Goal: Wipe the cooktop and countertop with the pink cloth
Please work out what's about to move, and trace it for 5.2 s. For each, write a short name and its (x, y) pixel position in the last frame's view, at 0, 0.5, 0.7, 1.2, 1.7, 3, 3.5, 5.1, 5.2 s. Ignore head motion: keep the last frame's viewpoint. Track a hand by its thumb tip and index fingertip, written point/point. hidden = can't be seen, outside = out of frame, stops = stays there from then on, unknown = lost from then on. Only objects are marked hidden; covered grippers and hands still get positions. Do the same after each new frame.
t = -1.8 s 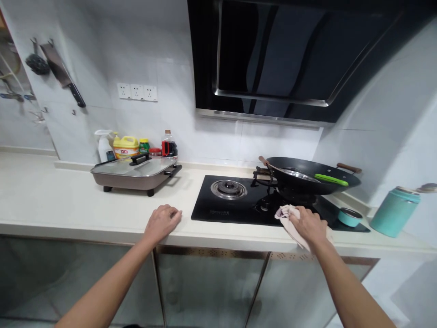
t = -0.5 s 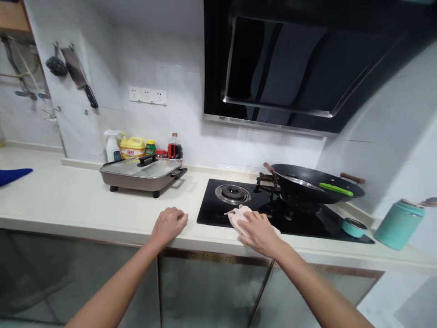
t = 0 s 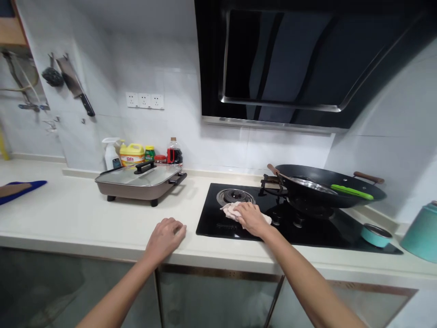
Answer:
pink cloth: (236, 212) (264, 203) (280, 205) (250, 205) (215, 219) (316, 235) (313, 236) (222, 255) (227, 254)
right hand: (238, 218)/(233, 211) (268, 208)/(265, 200) (278, 207)/(278, 203) (251, 209)/(248, 201) (218, 226)/(214, 212) (324, 233)/(322, 235) (311, 221)/(314, 220) (228, 272)/(225, 238) (233, 273)/(229, 239)

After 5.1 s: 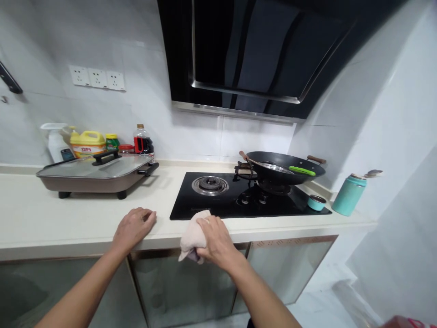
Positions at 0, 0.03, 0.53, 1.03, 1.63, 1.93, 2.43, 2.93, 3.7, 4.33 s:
pink cloth: (195, 236) (199, 234) (303, 237) (315, 235) (255, 236) (187, 241) (169, 250) (188, 237) (209, 239) (60, 258)
left hand: (154, 214)/(153, 220) (155, 214)/(153, 220) (156, 214)/(154, 219) (157, 213)/(154, 219) (156, 213)/(155, 218) (155, 214)/(154, 220) (172, 233)/(175, 216) (188, 258)/(194, 227) (211, 262)/(213, 233) (52, 271)/(69, 236)
right hand: (200, 249)/(197, 221) (205, 249)/(201, 221) (309, 241)/(306, 220) (314, 229)/(311, 216) (259, 245)/(253, 221) (186, 261)/(181, 229) (165, 269)/(163, 223) (238, 214)/(236, 210) (241, 217)/(240, 219) (239, 221)/(240, 218)

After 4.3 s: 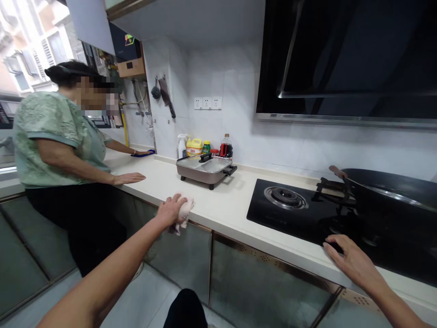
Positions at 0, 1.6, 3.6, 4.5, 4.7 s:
pink cloth: (183, 213) hidden (251, 179) (256, 216) (255, 204)

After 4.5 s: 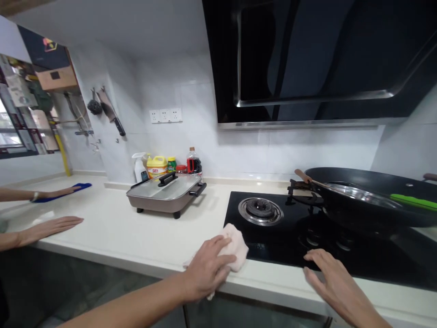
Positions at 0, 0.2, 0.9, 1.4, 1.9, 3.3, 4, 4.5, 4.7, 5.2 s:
pink cloth: (231, 249) (230, 230) (252, 193) (291, 205) (285, 223) (285, 234) (253, 247) (157, 253) (166, 258) (269, 281)
left hand: (227, 263)/(235, 255) (233, 234)/(237, 228) (260, 192)/(261, 190) (301, 205)/(300, 209) (303, 231)/(303, 224) (306, 244)/(292, 228) (266, 257)/(258, 239) (176, 242)/(171, 235) (186, 250)/(180, 243) (287, 298)/(274, 278)

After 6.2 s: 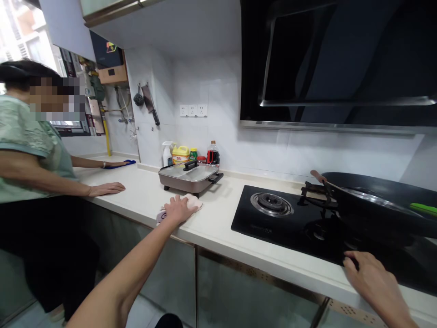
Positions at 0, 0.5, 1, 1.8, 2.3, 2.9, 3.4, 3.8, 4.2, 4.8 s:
pink cloth: (182, 207) (217, 204) (222, 211) (212, 219) (211, 224) (215, 218) (209, 222) (222, 234) (216, 227) (209, 218)
left hand: (198, 207)/(188, 201) (230, 200)/(225, 197) (236, 209)/(232, 204) (220, 203)/(221, 213) (206, 198)/(205, 197) (232, 225)/(227, 212) (225, 227)/(224, 218) (225, 236)/(229, 232) unknown

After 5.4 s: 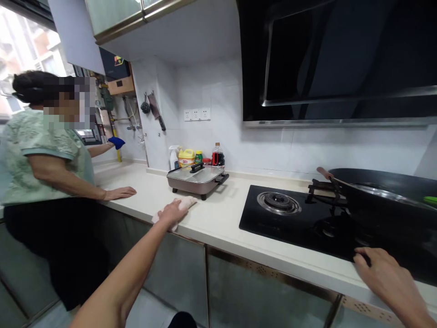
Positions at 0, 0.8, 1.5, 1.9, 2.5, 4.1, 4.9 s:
pink cloth: (177, 210) (250, 241) (183, 220) (174, 217) (222, 236) hidden (291, 259)
left hand: (189, 207)/(182, 200) (251, 254)/(248, 238) (182, 229)/(177, 217) (174, 222)/(164, 212) (229, 253)/(214, 234) unknown

